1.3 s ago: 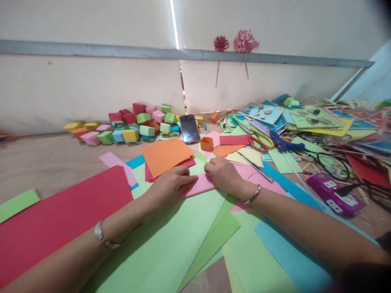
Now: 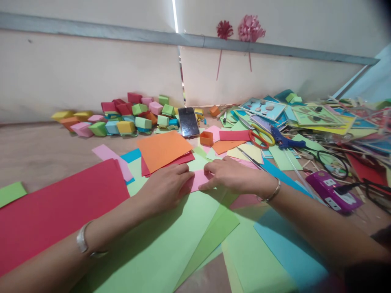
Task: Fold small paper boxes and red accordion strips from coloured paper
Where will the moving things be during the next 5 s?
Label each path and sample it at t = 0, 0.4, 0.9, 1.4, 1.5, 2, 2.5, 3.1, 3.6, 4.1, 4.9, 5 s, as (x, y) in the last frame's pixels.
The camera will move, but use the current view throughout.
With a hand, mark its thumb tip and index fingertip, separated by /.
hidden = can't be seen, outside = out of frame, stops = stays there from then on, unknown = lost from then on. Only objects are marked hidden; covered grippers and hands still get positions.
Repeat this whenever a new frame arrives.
pink square of folding paper: (198, 181) (200, 180) (202, 179) (196, 179) (195, 180) (196, 181) (193, 186) (184, 184) (187, 172) (188, 164) (193, 170) (194, 172)
left hand: (188, 183)/(190, 183) (189, 184)/(191, 184) (191, 181)/(190, 185) (195, 186)/(183, 182) (187, 189)/(174, 185) (184, 179)/(180, 173) (178, 166)/(180, 170) (188, 179)/(196, 174) (182, 173)/(185, 166) (183, 169)/(188, 163) (181, 167)/(183, 167) (181, 168)/(183, 169)
right hand: (208, 187)/(208, 187) (228, 194)/(216, 194) (230, 188)/(227, 190) (214, 183)/(214, 184) (214, 183)/(214, 184) (215, 182)/(214, 184) (204, 178)/(199, 171) (208, 169)/(201, 180) (203, 164)/(201, 169) (204, 160)/(211, 165) (203, 160)/(202, 150) (206, 159)/(203, 158)

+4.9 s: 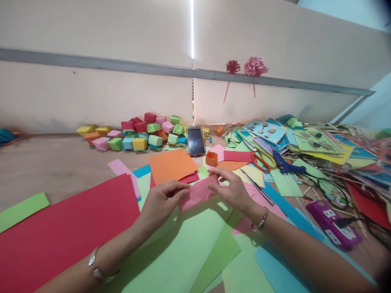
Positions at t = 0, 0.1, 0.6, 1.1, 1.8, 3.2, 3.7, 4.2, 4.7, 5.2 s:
pink square of folding paper: (199, 193) (200, 195) (200, 202) stops
left hand: (189, 190)/(190, 189) (189, 191)/(191, 191) (189, 195)/(189, 199) (187, 199)/(189, 201) (191, 201)/(197, 203) unknown
right hand: (209, 184)/(208, 174) (212, 183)/(209, 182) (213, 187)/(208, 189) (210, 190)/(212, 192) (208, 191)/(210, 192) (218, 223)/(213, 223) (222, 234)/(202, 217) (228, 228)/(211, 206) (215, 234)/(197, 216) (197, 232)/(185, 223)

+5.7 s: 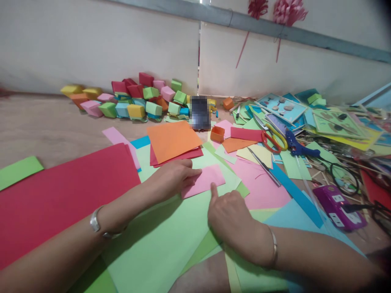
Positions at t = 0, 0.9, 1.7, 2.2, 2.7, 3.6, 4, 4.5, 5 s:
pink square of folding paper: (203, 181) (202, 180) (202, 175) (206, 170) stops
right hand: (222, 205)/(209, 186) (231, 200)/(217, 192) (215, 182)/(215, 191) (217, 186)/(217, 188) (216, 177)/(219, 183) (211, 179)/(217, 185) (210, 179)/(215, 183) stops

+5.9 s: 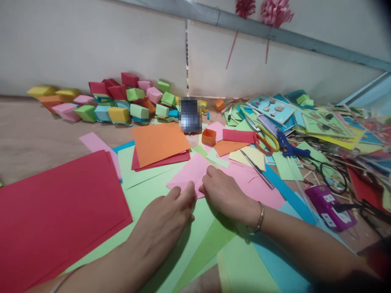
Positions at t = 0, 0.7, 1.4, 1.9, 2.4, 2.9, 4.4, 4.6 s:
left hand: (184, 209)/(189, 200) (191, 211)/(194, 199) (190, 217)/(190, 215) (184, 217)/(181, 196) (187, 240)/(185, 203) (184, 236)/(186, 208) (191, 232)/(193, 202) (195, 226)/(199, 196)
right hand: (203, 185)/(207, 189) (209, 194)/(214, 187) (211, 196)/(218, 188) (211, 178)/(199, 179) (200, 194)/(207, 196) (199, 186)/(205, 189) (214, 189)/(223, 182) (216, 188)/(225, 181)

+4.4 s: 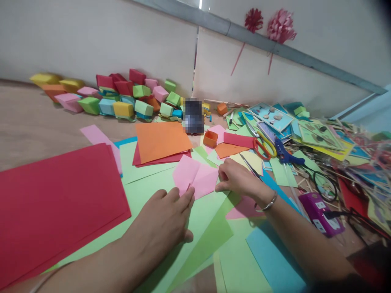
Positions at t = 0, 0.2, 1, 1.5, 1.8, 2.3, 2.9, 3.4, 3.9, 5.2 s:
pink square of folding paper: (195, 177) (194, 176) (198, 175) (190, 184) (193, 184) (198, 185) (198, 186) (197, 184) (197, 183) (200, 187)
left hand: (188, 231)/(191, 202) (192, 226)/(198, 196) (187, 227)/(193, 197) (193, 246)/(190, 207) (191, 242)/(187, 206) (191, 246)/(189, 213) (189, 244)/(192, 216) (198, 241)/(195, 209) (196, 240)/(198, 202) (174, 229)/(200, 217)
right hand: (213, 190)/(222, 183) (215, 190)/(224, 182) (223, 175)/(211, 179) (209, 184)/(209, 192) (209, 196)/(210, 204) (202, 193)/(208, 193) (197, 194)/(204, 189) (198, 195)/(207, 188) (202, 196)/(216, 186) (217, 189)/(222, 178)

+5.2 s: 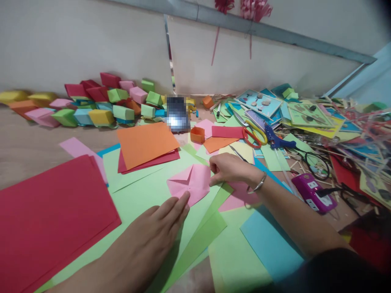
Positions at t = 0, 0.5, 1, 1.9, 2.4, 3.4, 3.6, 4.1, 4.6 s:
pink square of folding paper: (190, 184) (192, 184) (191, 183) (179, 179) (182, 178) stops
left hand: (163, 230)/(193, 213) (169, 237)/(193, 221) unknown
right hand: (209, 183)/(213, 172) (213, 171)/(207, 168) (213, 172)/(210, 172) (193, 185)/(198, 190) (186, 182)/(198, 180) (183, 184)/(197, 179) (184, 183)/(197, 179) (186, 178)/(198, 176) (197, 177)/(202, 175)

